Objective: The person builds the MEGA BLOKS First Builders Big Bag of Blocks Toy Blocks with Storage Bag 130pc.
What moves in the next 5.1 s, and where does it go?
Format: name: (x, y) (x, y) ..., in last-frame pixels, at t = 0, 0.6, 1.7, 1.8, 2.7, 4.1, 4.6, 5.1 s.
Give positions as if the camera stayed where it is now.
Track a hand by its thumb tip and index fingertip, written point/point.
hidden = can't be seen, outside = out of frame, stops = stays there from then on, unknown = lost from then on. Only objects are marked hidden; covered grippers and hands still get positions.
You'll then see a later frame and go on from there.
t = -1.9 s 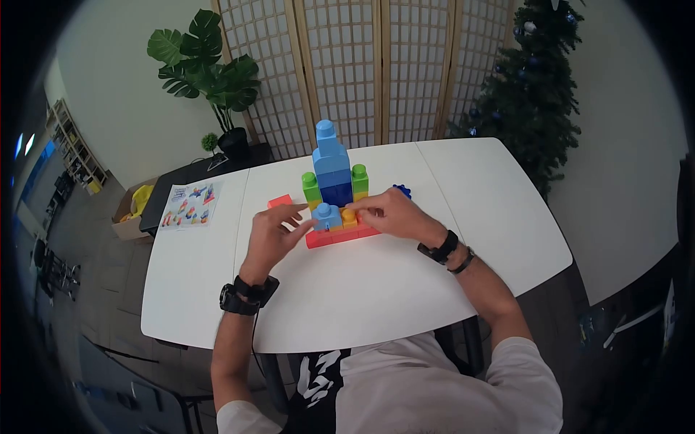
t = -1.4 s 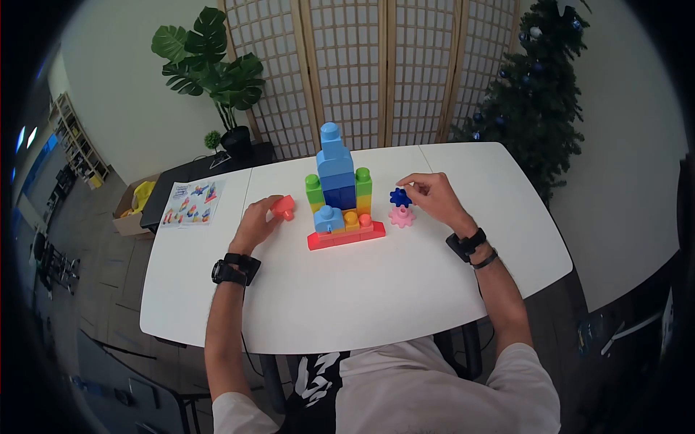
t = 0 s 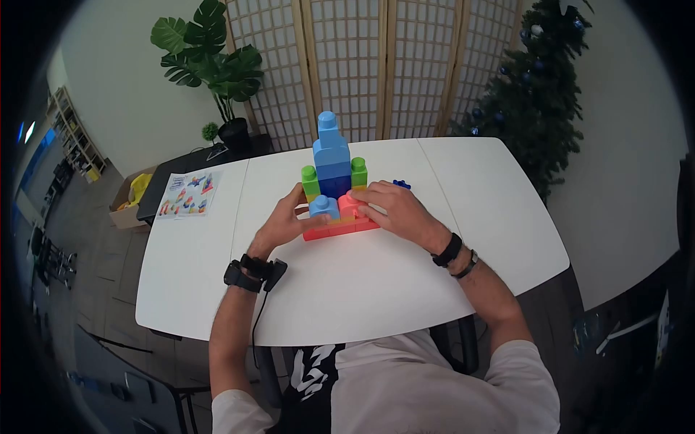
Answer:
multicolored block tower with red base: (335, 184) (334, 177) (329, 165) stops
coral red block: (351, 204) (348, 173) stops
dark blue gear piece: (402, 187) (397, 190) (365, 184) (344, 195) (328, 193) stops
pink gear piece: (398, 211) (398, 211) (398, 211) (398, 211) (398, 211) (357, 184) stops
right hand: (363, 207)/(354, 192) (407, 191)/(404, 186) (372, 193)/(376, 182) (352, 205)/(357, 192) (329, 194)/(352, 204) (359, 193)/(363, 186) stops

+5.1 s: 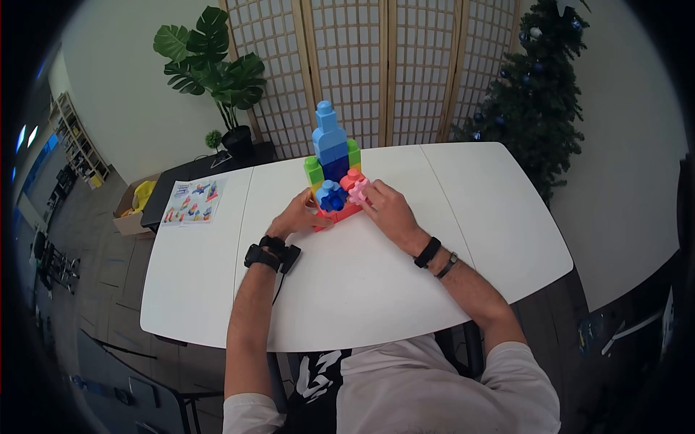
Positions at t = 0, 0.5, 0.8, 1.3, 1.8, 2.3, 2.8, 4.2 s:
left hand: (331, 223)/(328, 189) (332, 222)/(329, 188) (331, 224)/(329, 189) (331, 224)/(329, 190) (331, 223)/(328, 190) (329, 219)/(325, 180) (328, 217)/(327, 179) (336, 131)/(332, 117)
right hand: (362, 201)/(367, 195) (364, 199)/(365, 196) (362, 199)/(365, 194) (359, 197)/(364, 191) (359, 184)/(370, 200) (371, 178)/(372, 174) (357, 187)/(358, 185) (345, 146)/(341, 133)

